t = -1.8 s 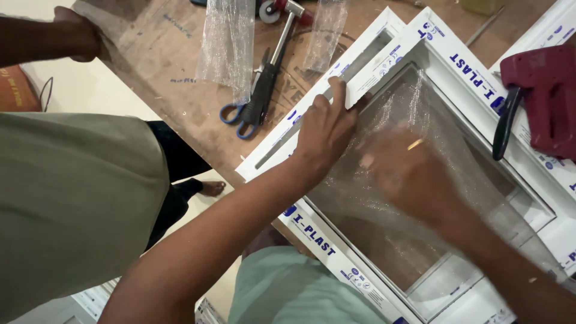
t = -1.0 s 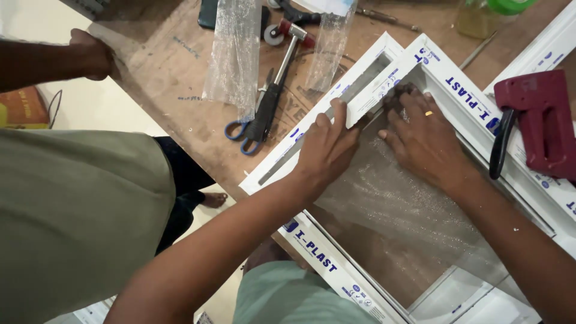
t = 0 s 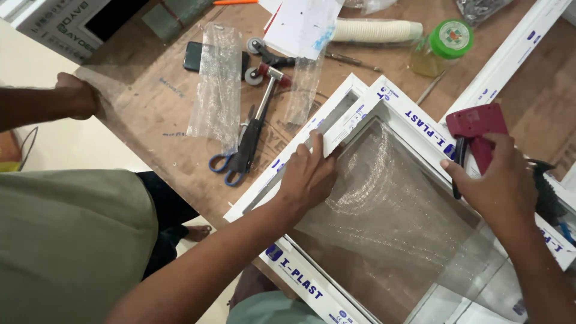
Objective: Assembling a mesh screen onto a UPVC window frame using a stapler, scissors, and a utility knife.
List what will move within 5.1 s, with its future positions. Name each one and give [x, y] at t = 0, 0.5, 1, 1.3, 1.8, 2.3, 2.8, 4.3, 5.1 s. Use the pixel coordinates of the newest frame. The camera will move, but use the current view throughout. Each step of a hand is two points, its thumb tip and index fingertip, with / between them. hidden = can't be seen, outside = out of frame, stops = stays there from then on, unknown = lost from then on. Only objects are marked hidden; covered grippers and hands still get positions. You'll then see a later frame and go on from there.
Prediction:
red staple gun: [481, 140] [413, 144] [384, 150] [384, 154] [383, 157] [383, 157] [382, 155] [363, 176] [363, 181]
large mesh screen sheet: [396, 212] [396, 212] [392, 215] [389, 219] [394, 219] [391, 220] [388, 220] stops
left hand: [330, 171]/[339, 142] [327, 171]/[333, 145] [328, 169]/[325, 157] [328, 166]/[325, 154] [324, 167]/[325, 143] [323, 170]/[327, 144] [323, 169]/[329, 147] [294, 191]/[294, 180] [304, 194]/[301, 176]
right hand: [448, 166]/[493, 142] [429, 139]/[428, 118] [390, 147]/[387, 131] [385, 145]/[396, 152] [384, 150]/[393, 158] [383, 150]/[393, 159] [384, 151]/[396, 161] [356, 192]/[375, 190] [358, 196]/[374, 194]

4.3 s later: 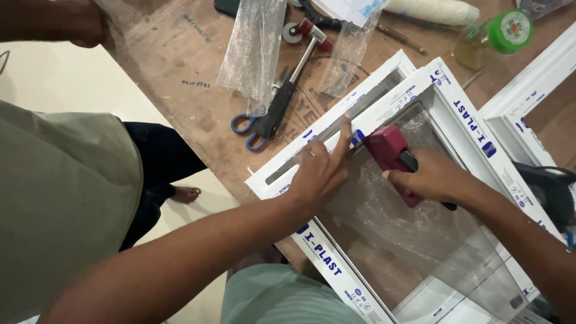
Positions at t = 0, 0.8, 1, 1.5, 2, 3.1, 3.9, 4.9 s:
red staple gun: [396, 162] [395, 167] [395, 169] [389, 160] [400, 189] [388, 187] [364, 191] [357, 190]
large mesh screen sheet: [419, 207] [418, 208] [420, 211] [419, 204] [412, 216] [401, 215] [400, 216] [404, 210]
left hand: [324, 167]/[325, 155] [334, 171]/[333, 152] [332, 171]/[333, 155] [332, 167]/[329, 156] [336, 204]/[325, 169] [313, 197]/[303, 180] [314, 200]/[305, 174] [315, 205]/[306, 179]
right hand: [387, 177]/[404, 178] [390, 182]/[404, 182] [390, 181]/[404, 183] [387, 174]/[404, 183] [391, 179]/[406, 202] [387, 178]/[392, 195] [358, 203]/[369, 194] [355, 204]/[369, 212]

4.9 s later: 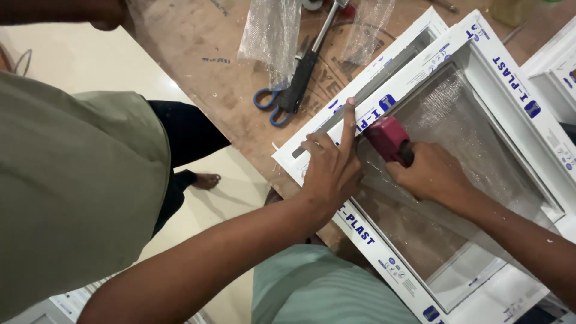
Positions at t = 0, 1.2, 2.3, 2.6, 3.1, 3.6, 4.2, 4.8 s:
red staple gun: [393, 148] [537, 96] [549, 98] stops
large mesh screen sheet: [445, 167] [457, 184] [500, 186] [502, 190] [509, 192] [511, 194] [512, 197] [505, 197]
left hand: [349, 168]/[337, 142] [394, 218]/[381, 163] [367, 179]/[371, 158] [367, 181]/[373, 154] [392, 172]/[382, 141] [393, 174]/[378, 133] [389, 170]/[366, 132] [367, 178]/[376, 144]
right hand: [390, 166]/[405, 175] [526, 122]/[564, 115] [419, 177]/[416, 152] [428, 172]/[429, 147] [434, 169]/[430, 152] [438, 173]/[437, 155] [410, 198]/[430, 181] [392, 209]/[380, 184]

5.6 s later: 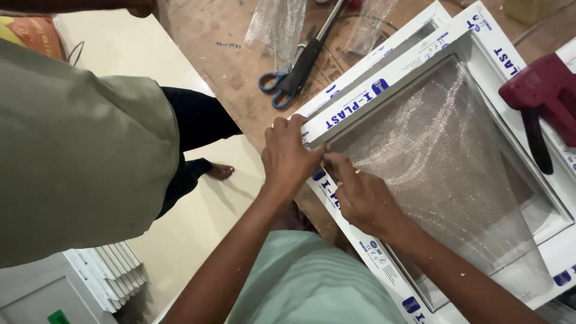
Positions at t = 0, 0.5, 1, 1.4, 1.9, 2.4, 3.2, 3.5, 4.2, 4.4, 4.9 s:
red staple gun: [544, 101] [544, 101] [544, 101] [544, 101] [544, 101] [544, 101] [544, 101] [544, 101] [456, 139] [370, 165] [361, 166]
large mesh screen sheet: [441, 176] [444, 175] [442, 174] [440, 174] [442, 169] [449, 179] [453, 177] [447, 178] [436, 182] [430, 174] [430, 167]
left hand: [324, 147]/[304, 120] [315, 148]/[302, 115] [310, 150]/[304, 115] [310, 151]/[302, 117] [318, 154]/[309, 121] [341, 201]/[321, 148] [332, 213]/[310, 155] [331, 215]/[307, 155] [334, 217]/[304, 159] [335, 217]/[303, 159] [340, 214]/[304, 155]
right hand: [344, 185]/[333, 154] [363, 155]/[343, 138] [357, 159]/[336, 141] [349, 171]/[333, 142] [342, 158]/[330, 142] [354, 164]/[334, 145] [346, 165]/[334, 149] [442, 122]/[443, 100] [464, 141]/[458, 145] [376, 152]/[375, 173] [359, 158]/[366, 171]

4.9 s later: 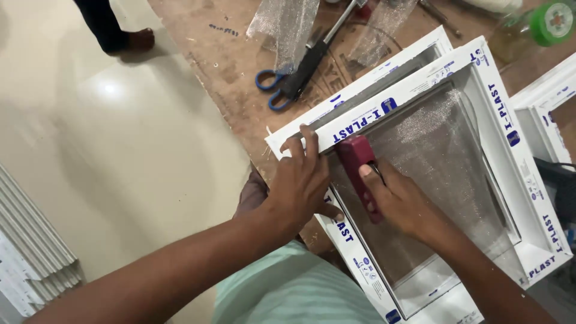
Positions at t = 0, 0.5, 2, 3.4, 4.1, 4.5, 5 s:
red staple gun: [362, 176] [361, 177] [364, 173] [374, 156] [555, 178] [564, 158] [563, 165]
left hand: [334, 222]/[303, 156] [334, 219]/[304, 155] [335, 218]/[310, 157] [338, 200]/[326, 162] [364, 240]/[361, 220] [421, 252]/[372, 216] [398, 221]/[370, 199]
right hand: [365, 168]/[364, 180] [363, 168]/[362, 184] [361, 185]/[370, 194] [371, 187]/[383, 187] [533, 193]/[545, 195] [543, 160]/outside [516, 174]/[546, 162]

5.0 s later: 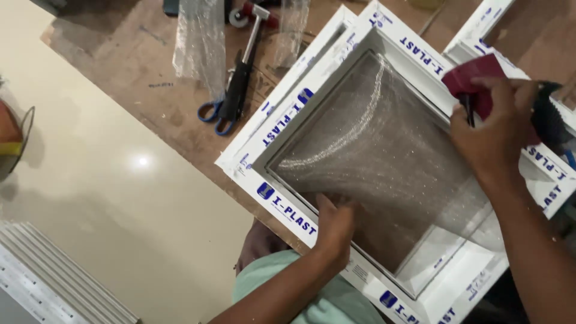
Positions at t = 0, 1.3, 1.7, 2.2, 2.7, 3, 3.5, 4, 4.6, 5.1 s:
red staple gun: [484, 92] [392, 92] stops
large mesh screen sheet: [378, 157] [373, 150] [370, 151] [371, 151] [369, 149] [372, 152] [340, 169] [347, 167] [372, 156] [366, 169]
left hand: [357, 202]/[333, 188] [340, 219]/[320, 194] [331, 223]/[326, 213] [327, 219]/[309, 196] [330, 224]/[304, 198] [330, 223]/[306, 197] [311, 248]/[283, 228] [305, 240]/[271, 216] [312, 235]/[286, 203] [314, 233]/[287, 194]
right hand: [461, 114]/[481, 92] [286, 198]/[274, 161] [292, 193]/[276, 170] [286, 182]/[272, 169] [291, 185]/[271, 167] [295, 185]/[273, 171] [258, 211]/[240, 202] [260, 203]/[243, 192] [287, 179]/[254, 165] [393, 106]/[412, 85]

